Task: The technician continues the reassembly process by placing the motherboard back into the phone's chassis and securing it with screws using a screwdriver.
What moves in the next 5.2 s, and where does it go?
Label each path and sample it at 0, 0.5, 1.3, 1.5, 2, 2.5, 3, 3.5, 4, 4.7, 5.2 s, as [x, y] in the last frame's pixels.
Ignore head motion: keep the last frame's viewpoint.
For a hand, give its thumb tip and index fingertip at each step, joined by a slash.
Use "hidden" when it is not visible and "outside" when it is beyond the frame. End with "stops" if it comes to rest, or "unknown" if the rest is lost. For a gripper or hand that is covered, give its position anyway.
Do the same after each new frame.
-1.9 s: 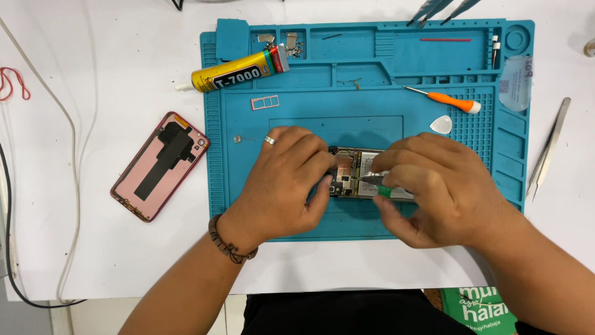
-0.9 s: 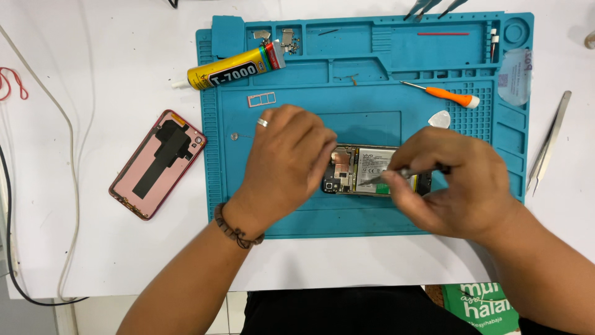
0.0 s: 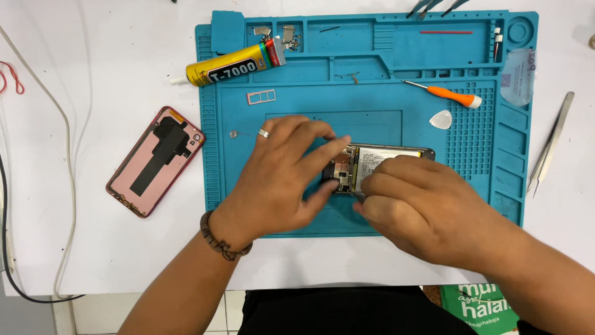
gray metal precision screwdriver: [361, 196] [362, 195] [362, 195] [369, 192] [388, 186] [417, 134] [416, 123] [410, 118] [410, 123] [419, 128] [382, 131]
long silver metal bracket: [353, 169] [353, 169] [353, 169] [353, 169] [353, 169] [353, 169] [353, 169] [353, 169] [356, 169] [335, 123] [321, 92]
left hand: [337, 181]/[347, 142] [342, 195]/[352, 151] [343, 195]/[354, 150] [343, 196]/[353, 151] [352, 191]/[348, 183] [319, 113]/[325, 103] [364, 193]/[356, 143] [361, 196]/[354, 146] [363, 195]/[354, 154] [339, 91]/[351, 91] [318, 158]/[317, 115]
right hand: [362, 203]/[368, 204] [379, 200]/[373, 203] [382, 193]/[376, 202] [349, 216]/[386, 187] [378, 193]/[407, 179] [402, 137]/[438, 117] [401, 128]/[437, 108] [404, 118]/[432, 102] [403, 121]/[432, 108] [408, 130]/[444, 111] [367, 139]/[390, 118]

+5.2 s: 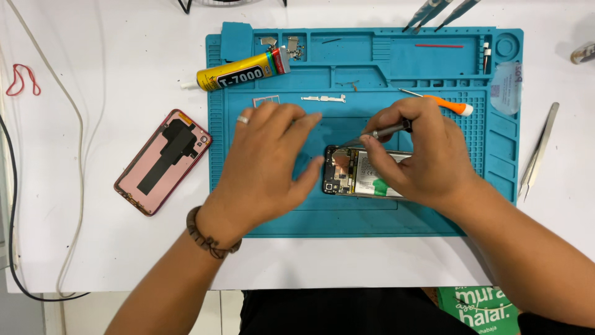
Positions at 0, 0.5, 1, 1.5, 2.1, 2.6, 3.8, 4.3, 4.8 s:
gray metal precision screwdriver: [379, 133] [359, 148] [361, 136] [365, 142] [353, 139] [357, 133] [362, 130] [362, 130] [359, 140]
left hand: [320, 157]/[319, 117] [332, 197]/[323, 147] [335, 196]/[326, 144] [337, 196]/[327, 144] [339, 195]/[328, 144] [339, 193]/[326, 144] [327, 156]/[331, 139] [329, 157]/[332, 141] [333, 202]/[328, 146]
right hand: [366, 141]/[387, 121] [329, 147]/[361, 141] [336, 140]/[372, 128] [341, 137]/[368, 130] [357, 141]/[359, 132] [337, 151]/[354, 121] [355, 138]/[368, 117] [355, 137]/[373, 119] [347, 149]/[362, 129]

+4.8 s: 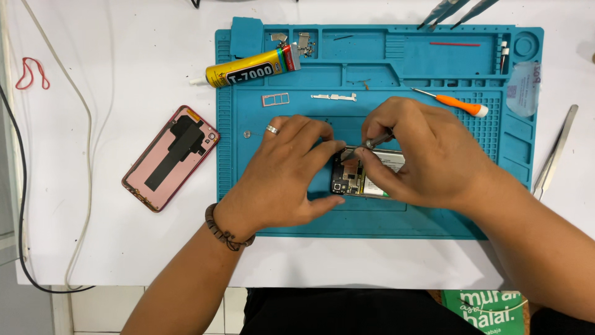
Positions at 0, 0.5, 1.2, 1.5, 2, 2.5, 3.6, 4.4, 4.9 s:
gray metal precision screwdriver: [374, 141] [368, 148] [358, 158] [352, 163] [353, 164] [357, 162] hidden [376, 157] [368, 166]
opened phone chassis with battery: [381, 173] [354, 172] [372, 172] [362, 174] [366, 174] [374, 173] [367, 174] [377, 176] [373, 176]
left hand: [344, 204]/[340, 146] [341, 200]/[338, 146] [342, 199]/[338, 146] [341, 199]/[337, 147] [342, 200]/[340, 147] [343, 199]/[339, 145] [342, 199]/[340, 146] [339, 191]/[346, 152] [338, 200]/[341, 147]
right hand: [361, 151]/[378, 131] [338, 168]/[362, 164] [340, 172]/[365, 150] [367, 163]/[362, 159] [356, 163]/[362, 161] [348, 172]/[366, 155] [354, 158]/[368, 165] [358, 159]/[387, 152] [354, 168]/[380, 157]

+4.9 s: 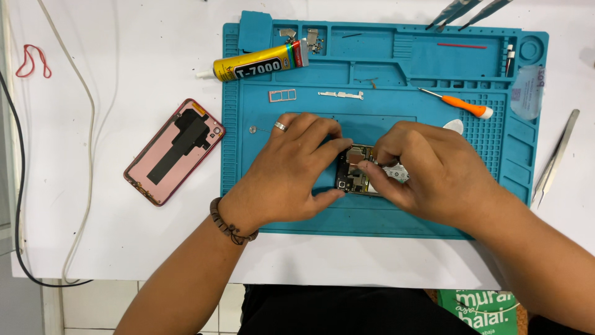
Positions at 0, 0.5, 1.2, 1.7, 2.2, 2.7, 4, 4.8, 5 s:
gray metal precision screwdriver: [376, 163] [365, 174] hidden hidden [366, 175] [368, 177] [360, 176] hidden hidden
opened phone chassis with battery: [379, 174] [377, 175] [357, 171] [359, 172] [374, 175] [372, 174] [367, 173] [349, 169] [355, 175]
right hand: [361, 165]/[388, 154] [360, 185]/[367, 161] [358, 172]/[375, 172] [380, 171]/[368, 171] [360, 183]/[367, 169] [348, 196]/[370, 164] [365, 177]/[375, 175] [352, 179]/[368, 183] [344, 199]/[368, 175]

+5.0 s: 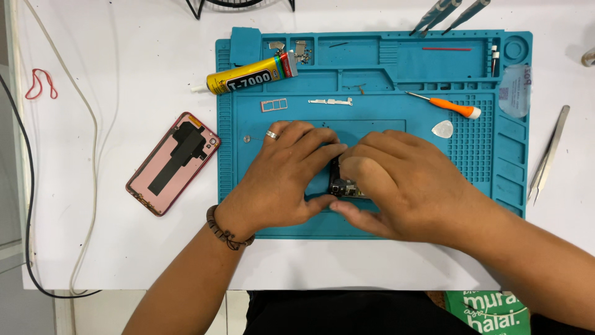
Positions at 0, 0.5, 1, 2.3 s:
opened phone chassis with battery: [344, 179] [343, 170] [337, 173] [361, 177]
right hand: [332, 202]/[353, 178] [329, 187]/[360, 180] [338, 185]/[352, 184] [350, 179]/[367, 177]

